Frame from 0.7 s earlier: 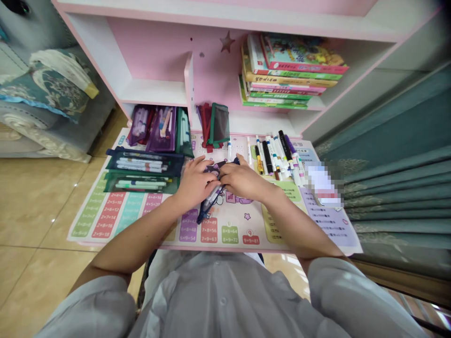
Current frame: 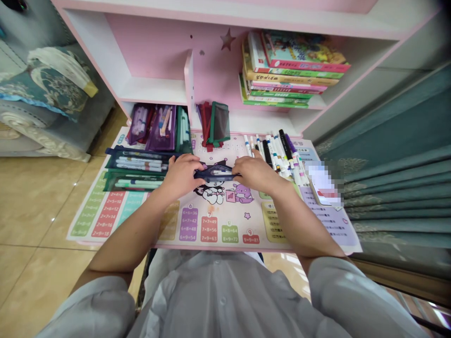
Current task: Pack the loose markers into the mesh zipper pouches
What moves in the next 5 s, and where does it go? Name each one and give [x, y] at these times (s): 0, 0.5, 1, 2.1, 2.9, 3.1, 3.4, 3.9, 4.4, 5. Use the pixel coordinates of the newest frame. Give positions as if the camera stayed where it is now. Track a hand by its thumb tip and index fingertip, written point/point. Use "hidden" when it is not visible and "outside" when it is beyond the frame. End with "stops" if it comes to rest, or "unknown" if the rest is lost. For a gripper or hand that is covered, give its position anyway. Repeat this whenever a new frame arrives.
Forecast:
navy mesh zipper pouch: [218, 174] [224, 176] [238, 172] [240, 173] [239, 172] [239, 172] [239, 172] [230, 174] [216, 177] [216, 177]
left hand: [203, 181]/[204, 173] [205, 178]/[204, 178] [211, 180]/[211, 181] [205, 187]/[202, 186] [206, 186]/[199, 185] [205, 187]/[199, 186] [205, 187]/[199, 186] [205, 186]/[198, 185] stops
right hand: [237, 176]/[237, 181] [212, 181]/[213, 176] [210, 174]/[208, 177] [205, 180]/[205, 181] [212, 177]/[212, 182] [213, 177]/[213, 182] [213, 178]/[214, 183] [215, 176]/[217, 182] [218, 174]/[220, 180] [221, 173]/[223, 179]

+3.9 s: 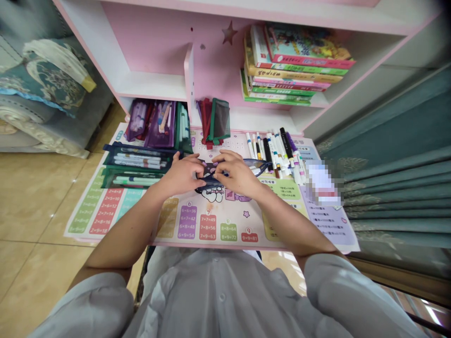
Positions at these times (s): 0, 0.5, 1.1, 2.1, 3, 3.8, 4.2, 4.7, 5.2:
navy mesh zipper pouch: [229, 172] [215, 175] [215, 175] [216, 175] stops
left hand: [204, 184]/[197, 183] [202, 183]/[196, 182] [200, 183]/[194, 181] [196, 182]/[190, 180] [194, 182]/[188, 181] [192, 182]/[186, 181] [191, 182]/[185, 181] stops
right hand: [214, 174]/[216, 180] [217, 172]/[220, 178] [220, 171]/[222, 177] [225, 169]/[229, 175] [230, 167]/[233, 172] [235, 166]/[238, 171] [237, 165]/[240, 170] [238, 164]/[241, 169] [241, 162]/[242, 168]

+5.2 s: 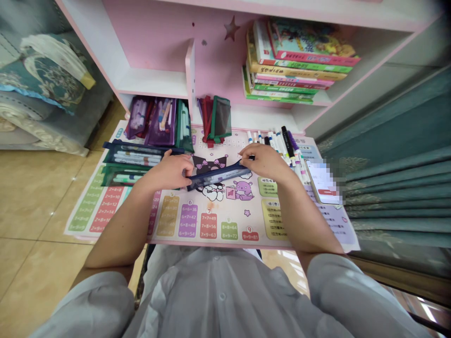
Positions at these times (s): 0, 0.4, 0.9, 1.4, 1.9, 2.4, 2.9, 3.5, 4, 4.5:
right hand: [243, 161]/[244, 166] [246, 159]/[246, 163] [249, 157]/[247, 161] [251, 154]/[248, 157] [254, 153]/[250, 157] [254, 152]/[252, 156] [256, 151]/[254, 155] [256, 152]/[255, 156] [255, 158]/[251, 150] [254, 160]/[248, 158]

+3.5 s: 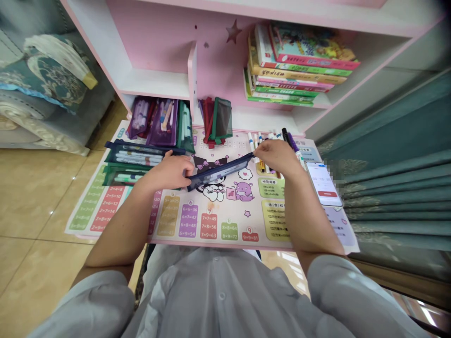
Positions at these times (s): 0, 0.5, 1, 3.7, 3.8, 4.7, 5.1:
navy mesh zipper pouch: [220, 172] [221, 170] [223, 170] [150, 138] stops
left hand: [187, 182]/[183, 181] [187, 179]/[185, 179] [192, 179]/[190, 179] [121, 120]/[115, 128] unknown
right hand: [257, 153]/[256, 157] [255, 159]/[252, 151] [254, 161]/[249, 159] [178, 127]/[185, 130] [185, 135]/[191, 134] [220, 176]/[218, 175] [219, 175]/[218, 174]

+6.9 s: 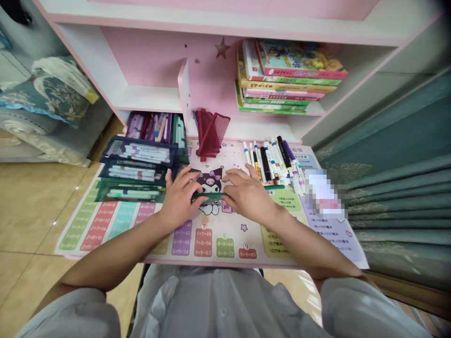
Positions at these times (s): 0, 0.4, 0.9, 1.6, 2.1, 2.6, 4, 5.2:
green mesh zipper pouch: [227, 193] [229, 196] [237, 196] [238, 189] [239, 190] [239, 191] [225, 193] [223, 193]
right hand: [223, 193]/[226, 198] [223, 196]/[226, 199] [192, 200]/[197, 193] [200, 191]/[201, 194] [205, 191]/[204, 197] [207, 190]/[207, 196] [213, 187]/[215, 194] [222, 185]/[225, 191]

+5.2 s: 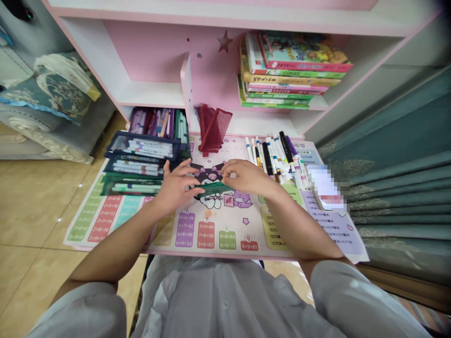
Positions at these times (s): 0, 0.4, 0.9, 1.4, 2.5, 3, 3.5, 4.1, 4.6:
right hand: [224, 178]/[228, 184] [227, 178]/[229, 184] [231, 178]/[232, 183] [235, 177]/[235, 182] [244, 176]/[243, 181] [249, 174]/[249, 178] [255, 172]/[255, 176] [260, 172]/[265, 174] [267, 167]/[267, 171]

